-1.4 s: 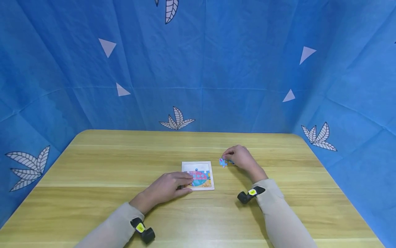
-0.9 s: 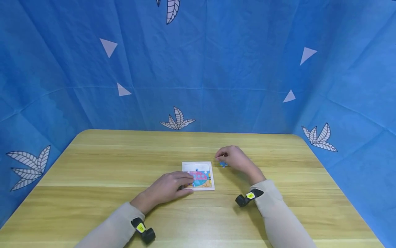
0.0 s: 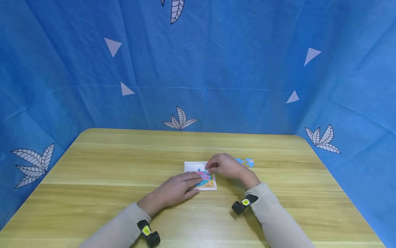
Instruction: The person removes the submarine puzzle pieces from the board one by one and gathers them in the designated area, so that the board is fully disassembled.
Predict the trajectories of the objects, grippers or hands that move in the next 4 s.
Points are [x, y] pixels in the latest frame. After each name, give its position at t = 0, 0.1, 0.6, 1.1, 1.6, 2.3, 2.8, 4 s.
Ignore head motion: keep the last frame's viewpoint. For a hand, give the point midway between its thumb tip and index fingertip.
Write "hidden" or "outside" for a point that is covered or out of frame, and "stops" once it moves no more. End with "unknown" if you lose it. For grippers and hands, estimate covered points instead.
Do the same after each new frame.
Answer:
pink and blue puzzle piece with dark tip: [209, 176] [209, 176] [209, 176] [209, 176] [209, 176] [208, 174] [208, 174] [217, 172]
right hand: [208, 170] [208, 170] [206, 171] [207, 171] [207, 172] [208, 172] [207, 171] [217, 168]

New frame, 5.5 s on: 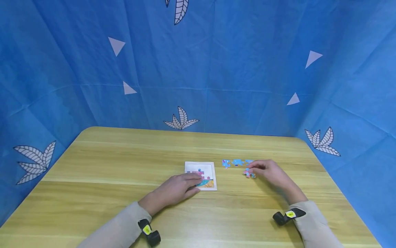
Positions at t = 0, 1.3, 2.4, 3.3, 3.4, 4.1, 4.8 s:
left hand: [203, 184] [203, 184] [203, 184] [198, 184] [197, 183] stops
right hand: [249, 168] [252, 171] [251, 169] [223, 168] [219, 168] [202, 168] [200, 170]

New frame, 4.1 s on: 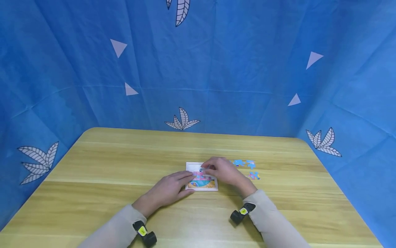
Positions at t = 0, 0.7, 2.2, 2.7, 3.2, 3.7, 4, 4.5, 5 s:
pink puzzle piece: [201, 176] [201, 176] [202, 174] [202, 172] [206, 171] [215, 172] [224, 173] [235, 173] [241, 174]
right hand: [203, 169] [201, 171] [202, 170] [203, 168] [206, 164] [215, 165] [224, 165] [235, 165] [239, 166]

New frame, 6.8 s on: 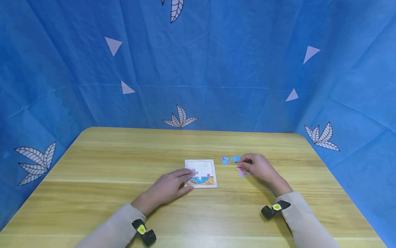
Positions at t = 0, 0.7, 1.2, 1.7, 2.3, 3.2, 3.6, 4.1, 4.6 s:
right hand: [239, 164] [226, 166] [208, 167] [197, 168] stops

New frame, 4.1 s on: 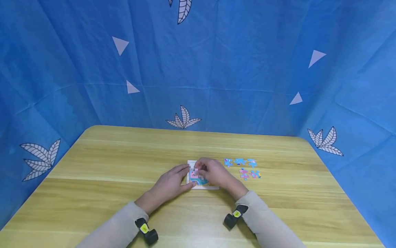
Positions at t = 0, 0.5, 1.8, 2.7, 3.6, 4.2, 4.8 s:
pink and blue edge puzzle piece: [195, 173] [196, 173] [199, 171] [215, 170] [231, 170] [232, 172] [232, 173]
right hand: [197, 170] [197, 170] [201, 167] [217, 165] [233, 166] [234, 169] [232, 170]

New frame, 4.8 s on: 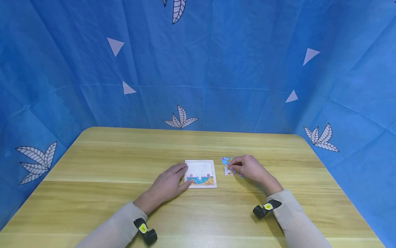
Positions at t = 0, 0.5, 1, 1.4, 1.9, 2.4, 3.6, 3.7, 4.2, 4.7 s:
right hand: [230, 168] [230, 168] [228, 171] [228, 170] [223, 171] [214, 175] [208, 177] stops

